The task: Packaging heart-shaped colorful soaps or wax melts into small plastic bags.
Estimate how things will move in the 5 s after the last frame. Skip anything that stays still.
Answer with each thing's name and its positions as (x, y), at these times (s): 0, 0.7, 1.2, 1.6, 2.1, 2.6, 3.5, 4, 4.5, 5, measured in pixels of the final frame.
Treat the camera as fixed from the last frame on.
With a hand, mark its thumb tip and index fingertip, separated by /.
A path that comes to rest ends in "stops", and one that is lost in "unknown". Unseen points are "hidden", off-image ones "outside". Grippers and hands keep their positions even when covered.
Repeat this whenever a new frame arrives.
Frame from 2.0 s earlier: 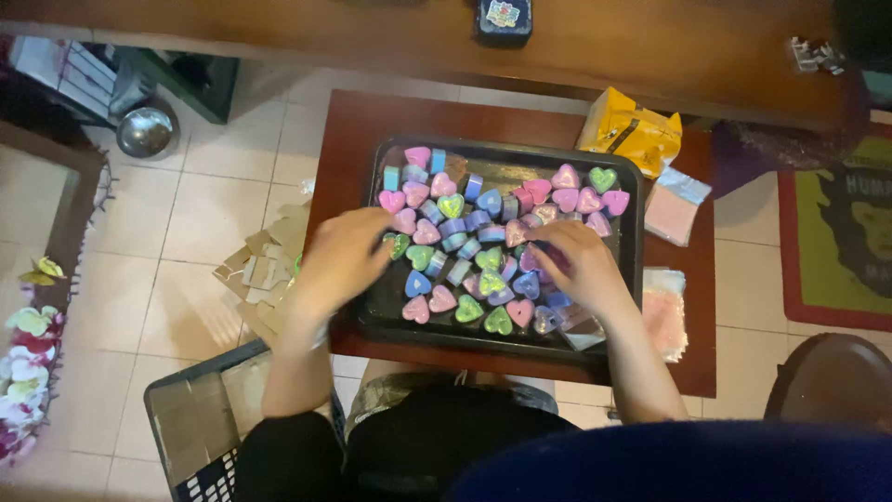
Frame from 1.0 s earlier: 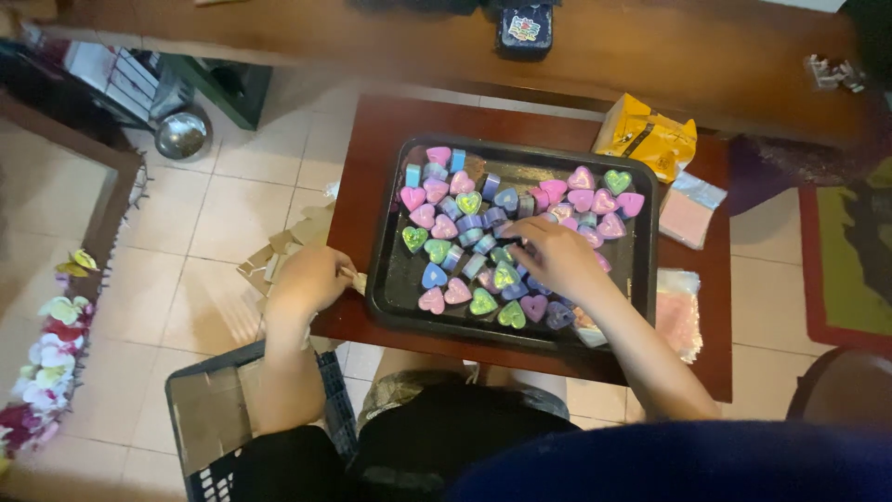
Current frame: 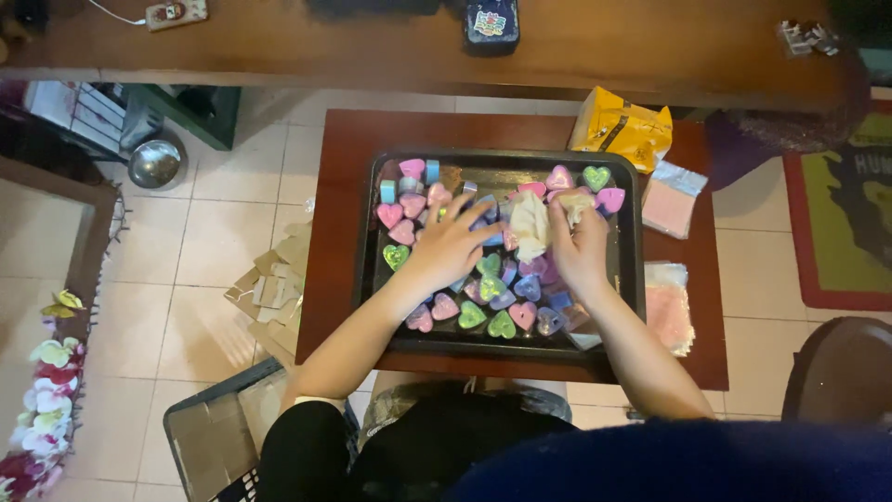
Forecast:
crumpled cream wipe: (537, 220) (540, 203) (527, 204) (535, 185) (513, 211) (505, 228) (493, 228) (497, 245) (505, 232) (543, 198)
pink and blue layered heart soap: hidden hidden hidden (505, 227) (494, 216) (511, 241) hidden hidden (490, 225) (482, 217)
left hand: (481, 249)/(498, 229) (489, 265)/(498, 222) (488, 256)/(484, 211) (503, 254)/(498, 212) (492, 234)/(484, 201) (500, 252)/(497, 227) (488, 241)/(483, 221) (489, 252)/(493, 232) (483, 240)/(484, 218) (488, 257)/(494, 219)
right hand: (555, 205)/(554, 207) (540, 210)/(550, 194) (528, 214)/(537, 200) (539, 216)/(536, 218) (541, 235)/(510, 202) (510, 258)/(506, 219) (500, 258)/(495, 226) (505, 251)/(493, 230) (508, 249)/(504, 217) (551, 211)/(549, 192)

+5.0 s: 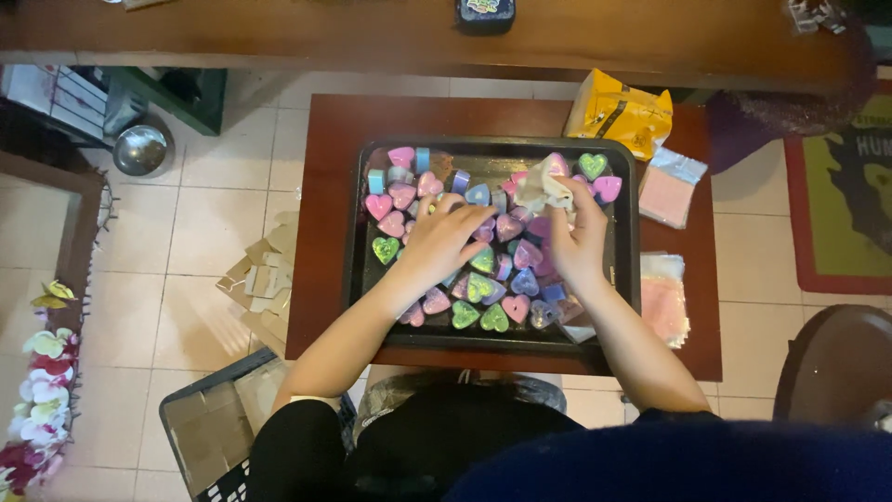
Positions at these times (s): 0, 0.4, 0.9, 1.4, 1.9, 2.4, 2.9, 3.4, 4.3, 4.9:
crumpled cream wipe: (544, 188) (540, 189) (586, 177) (592, 233) (573, 235) (604, 260) (567, 221) (592, 263) stops
pink and blue layered heart soap: (481, 208) (474, 202) (466, 194) (475, 196) (473, 199) (470, 199) hidden hidden hidden hidden
left hand: (486, 249)/(493, 210) (484, 247)/(488, 212) (476, 216)/(469, 176) (481, 222)/(478, 183) (481, 222)/(477, 183) (477, 220)/(476, 183) (537, 273)/(547, 225) (572, 237)/(575, 214) (594, 227)/(596, 200) (650, 241)/(615, 220)
right hand: (552, 202)/(550, 182) (550, 205)/(549, 182) (605, 184)/(600, 176) (585, 237)/(589, 222) (570, 241)/(577, 229) (596, 261)/(611, 231) (581, 230)/(582, 207) (615, 225)/(614, 205) (649, 205)/(651, 193) (707, 179)/(702, 184)

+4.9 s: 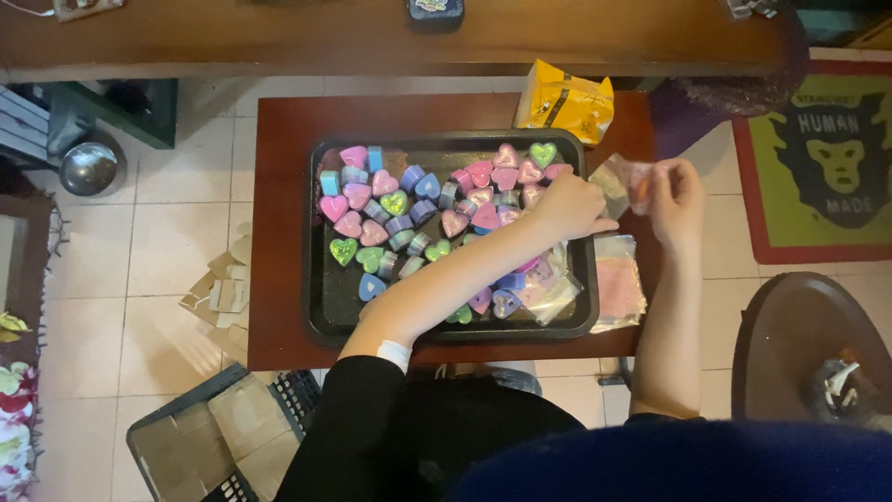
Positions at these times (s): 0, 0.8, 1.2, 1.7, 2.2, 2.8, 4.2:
small pink printed plastic bag: (627, 181) (649, 176) (467, 221) (432, 211) (434, 225) (437, 233) (435, 235)
left hand: (611, 230)/(577, 213) (618, 205)/(617, 172) (475, 209)/(487, 187) (431, 211)/(434, 182) (440, 227)/(442, 202) (442, 230)/(431, 186) (447, 244)/(442, 196)
right hand: (658, 166)/(654, 172) (685, 170)/(674, 174) (468, 253)/(477, 224) (443, 250)/(434, 223) (443, 257)/(441, 232) (474, 231)/(479, 212) (465, 242)/(468, 223)

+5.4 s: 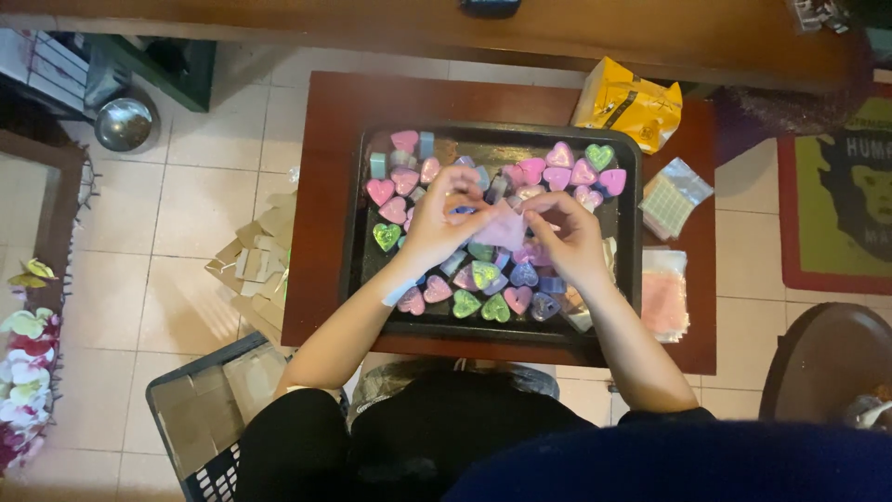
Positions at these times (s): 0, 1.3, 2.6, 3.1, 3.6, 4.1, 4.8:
crumpled cream wipe: (608, 255) (608, 255) (608, 255) (608, 255) (585, 232) (576, 182) (474, 239)
pink and blue layered heart soap: hidden hidden hidden (494, 196) (494, 208) (499, 223) (507, 216)
small pink printed plastic bag: (502, 226) (508, 231) (508, 220) (495, 196) (495, 202) (502, 218) (510, 212)
left hand: (490, 217)/(478, 181) (480, 212)/(482, 210) (484, 208)/(484, 177) (481, 200)/(487, 185) (481, 204)/(475, 178) (483, 202)/(498, 204) (470, 198)/(496, 207)
right hand: (527, 217)/(527, 209) (540, 216)/(539, 215) (532, 220)/(547, 203) (510, 241)/(523, 215) (588, 267)/(596, 246) (562, 233)/(571, 196) (502, 266)/(487, 247)

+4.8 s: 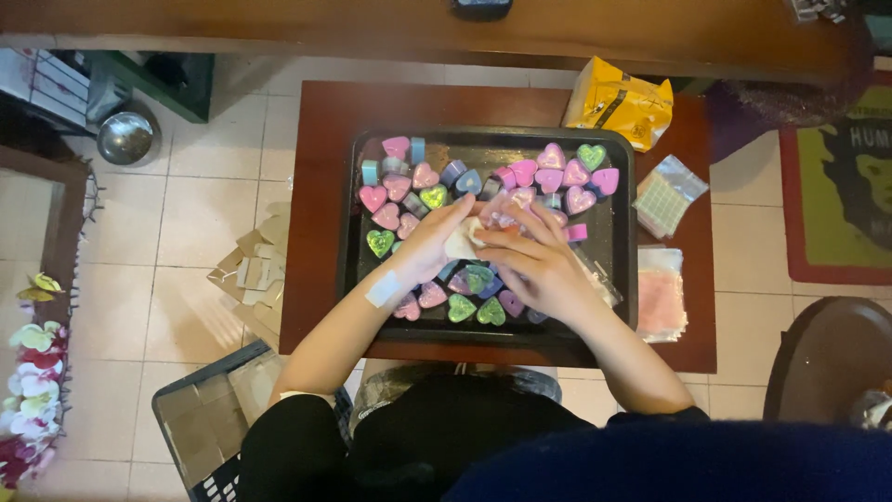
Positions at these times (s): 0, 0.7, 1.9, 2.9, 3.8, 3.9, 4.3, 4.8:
crumpled cream wipe: (467, 240) (523, 262) (566, 215) (531, 204) (530, 225) (527, 225) (521, 235) (524, 246)
pink and blue layered heart soap: (502, 216) (504, 226) (494, 145) stops
small pink printed plastic bag: (505, 212) (506, 222) (495, 142) stops
purple and blue heart soap: hidden hidden hidden (497, 217) (506, 236) (507, 238) (499, 231) (496, 226)
left hand: (464, 199)/(491, 208) (495, 231)/(499, 212) (495, 156)/(491, 137) (503, 233)/(498, 203) (509, 257)/(511, 213) (509, 258)/(509, 220) (502, 252)/(498, 212) (505, 265)/(514, 233)
right hand: (497, 266)/(481, 247) (521, 242)/(513, 220) (567, 195)/(563, 188) (537, 218)/(535, 177) (529, 235)/(520, 211) (527, 240)/(516, 225) (521, 249)/(512, 233) (520, 259)/(505, 223)

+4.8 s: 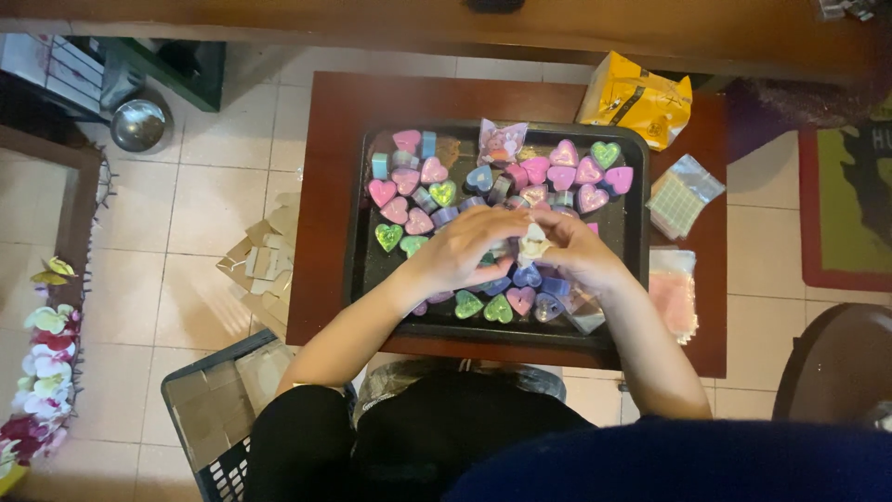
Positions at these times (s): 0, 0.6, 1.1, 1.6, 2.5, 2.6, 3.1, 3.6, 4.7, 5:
crumpled cream wipe: (532, 243) (529, 233) (606, 207) (611, 221) (607, 250) (607, 250) (607, 250) (607, 250) hidden hidden
purple and blue heart soap: (504, 221) (501, 215) (504, 215) (503, 214) (503, 211) (504, 212) (503, 212) (561, 227) hidden hidden
bright pink heart soap: (592, 227) (592, 227) (592, 227) (592, 227) (585, 235) (611, 221) (617, 223) (617, 223) hidden hidden
small green patterned plastic bag: (684, 195) (684, 195) (684, 195) (684, 195) (684, 195) (684, 195) (684, 195) (687, 180) (719, 190) (756, 194)
left hand: (513, 262)/(523, 229) (508, 240)/(497, 187) (508, 238)/(499, 196) (507, 232)/(498, 193) (506, 231)/(499, 187) (505, 232)/(500, 189) (505, 233)/(501, 188) (568, 257)/(583, 205) (654, 234)/(647, 216) (652, 232)/(646, 217)
right hand: (527, 255)/(513, 219) (523, 244)/(514, 207) (611, 204)/(596, 203) (612, 221)/(621, 215) (593, 237)/(597, 228) (620, 222)/(613, 217) (634, 232)/(643, 201) (680, 215)/(680, 190) (716, 191)/(721, 183) (760, 192)/(774, 185)

